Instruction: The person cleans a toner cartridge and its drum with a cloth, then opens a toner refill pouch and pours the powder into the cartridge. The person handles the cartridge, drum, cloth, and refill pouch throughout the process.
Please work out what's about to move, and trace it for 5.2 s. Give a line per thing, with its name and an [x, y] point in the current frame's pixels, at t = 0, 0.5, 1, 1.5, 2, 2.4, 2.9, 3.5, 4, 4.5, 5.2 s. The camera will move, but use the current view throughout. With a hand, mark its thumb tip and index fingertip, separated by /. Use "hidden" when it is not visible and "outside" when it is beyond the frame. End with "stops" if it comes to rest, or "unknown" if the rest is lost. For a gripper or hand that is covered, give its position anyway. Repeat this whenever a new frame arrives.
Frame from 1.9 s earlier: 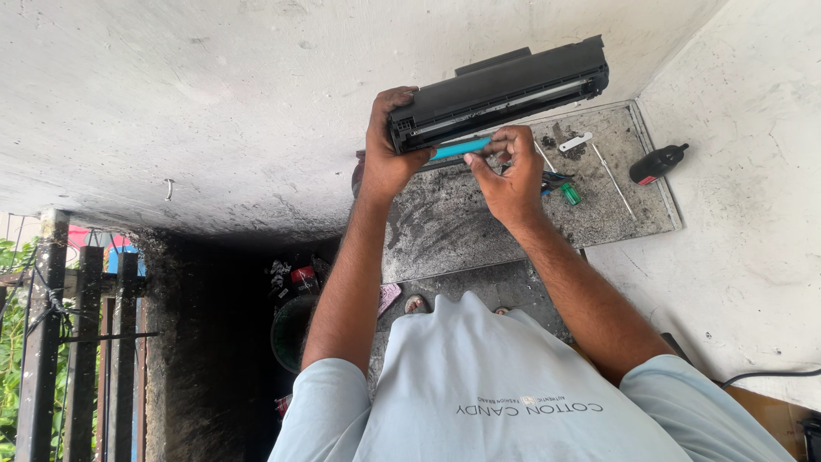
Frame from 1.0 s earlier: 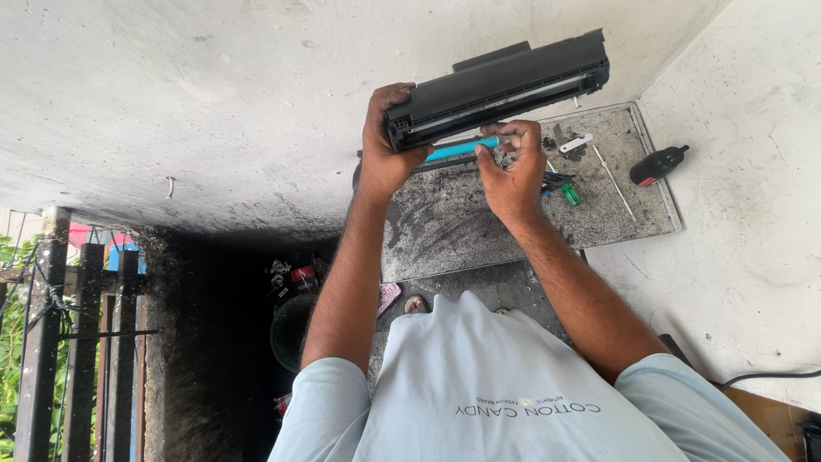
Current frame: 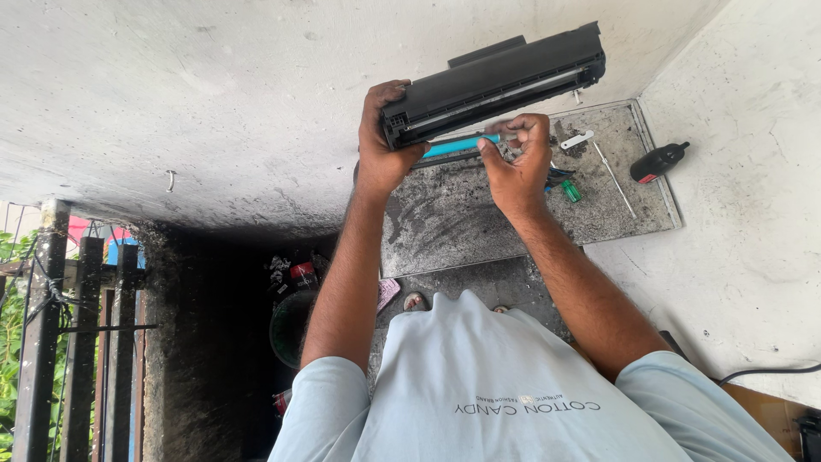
black toner cartridge: [493, 85] [490, 86] [494, 88] [493, 90] [485, 98] [481, 102] [476, 114] [472, 127] [472, 140] [470, 148] [488, 158]
blue and black toner refill pouch: [557, 177] [557, 177] [557, 177] [557, 177] [557, 177] [557, 177] [557, 177] [547, 177] [559, 173] [599, 161] [583, 148]
left hand: [430, 145]/[407, 92] [429, 145]/[407, 92] [434, 146]/[411, 93] [433, 147]/[407, 94] [434, 160]/[398, 107] [433, 164]/[394, 114] [426, 175]/[392, 124] [431, 189]/[392, 144] [436, 205]/[395, 163] [435, 208]/[400, 168] [446, 208]/[427, 168]
right hand: [484, 141]/[508, 127] [474, 145]/[503, 128] [457, 159]/[477, 143] [487, 143]/[508, 130] [484, 154]/[505, 139] [478, 163]/[499, 145] [503, 167]/[520, 157] [555, 195]/[568, 171] [573, 170]/[565, 175] [622, 150]/[611, 158] [586, 134]/[604, 151]

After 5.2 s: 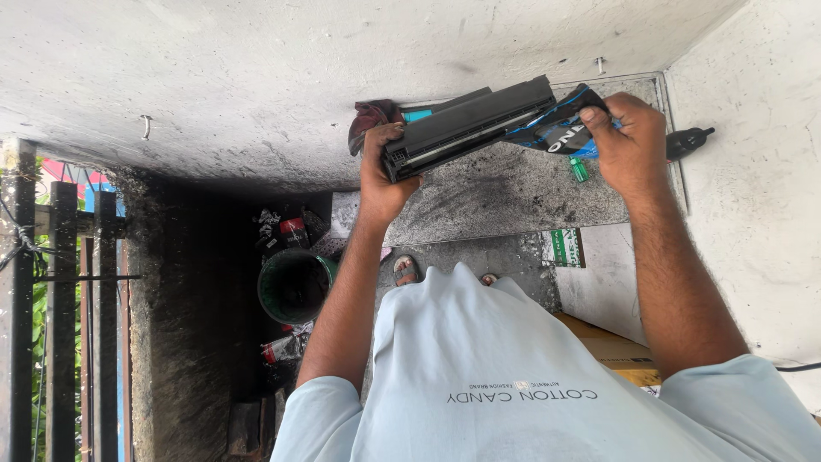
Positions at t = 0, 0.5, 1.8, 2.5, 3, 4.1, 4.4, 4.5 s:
black toner cartridge: [470, 127] [470, 127] [472, 123] [472, 121] [473, 117] [483, 97] stops
blue and black toner refill pouch: [562, 127] [544, 121] [531, 110] [537, 100] [542, 93] [557, 67] stops
left hand: [421, 178]/[401, 133] [423, 176]/[406, 130] [426, 172]/[410, 127] [427, 172]/[407, 125] [428, 166]/[405, 123] [435, 156]/[413, 108] stops
right hand: [577, 109]/[594, 130] [553, 105]/[577, 117] [517, 113]/[544, 107] [515, 114]/[540, 103] [517, 111]/[541, 99] [517, 99]/[543, 88] stops

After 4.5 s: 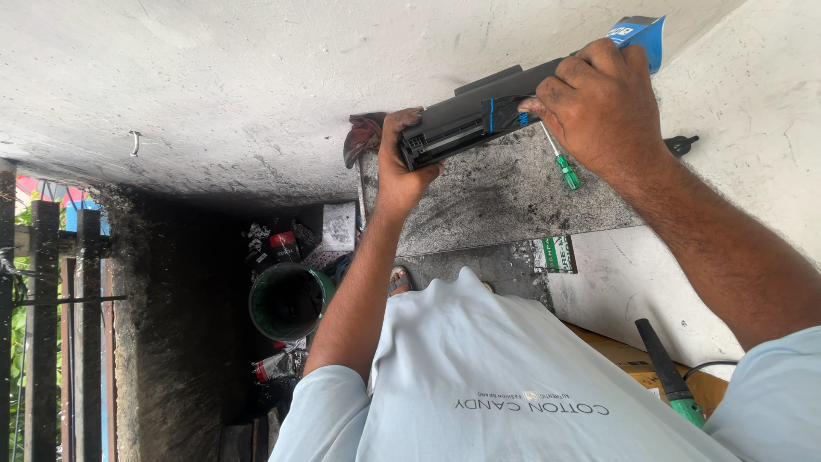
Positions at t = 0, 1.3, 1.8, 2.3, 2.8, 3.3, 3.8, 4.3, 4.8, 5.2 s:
black toner cartridge: [493, 107] [501, 103] [501, 102] [502, 100] [503, 100] [503, 97] stops
blue and black toner refill pouch: [571, 78] [562, 79] [560, 77] [556, 77] [555, 77] [558, 74] [557, 74] [552, 73] stops
left hand: [446, 165]/[423, 117] [451, 163]/[430, 116] [449, 162]/[430, 115] [451, 160]/[433, 111] [452, 158]/[435, 110] [454, 157]/[437, 108] [455, 155]/[438, 105] stops
right hand: [524, 111]/[552, 98] [516, 118]/[535, 99] [511, 117]/[534, 97] [509, 117]/[532, 99] [510, 117]/[530, 97] [508, 115]/[529, 96] [505, 115]/[528, 96] [504, 116]/[526, 96] stops

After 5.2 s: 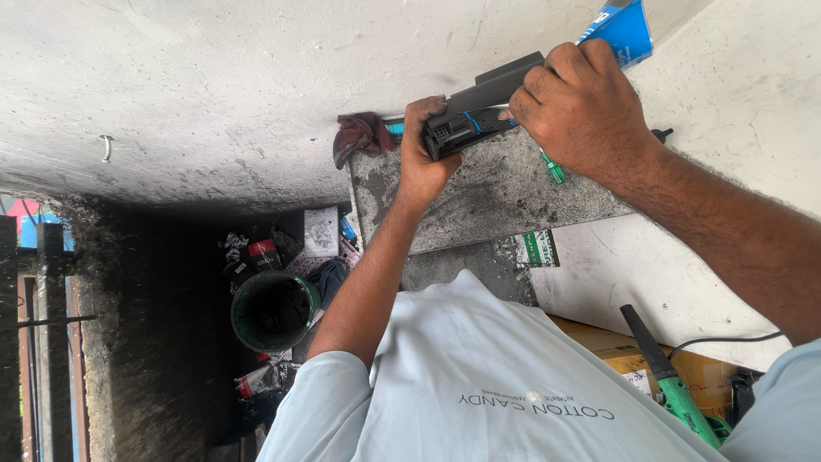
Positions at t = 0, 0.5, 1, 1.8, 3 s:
blue and black toner refill pouch: [558, 73] [556, 73] [563, 66] [562, 63] [578, 61]
right hand: [512, 111]/[529, 96] [508, 116]/[527, 99] [511, 111]/[531, 91] [510, 111]/[532, 90] [528, 103]/[553, 82]

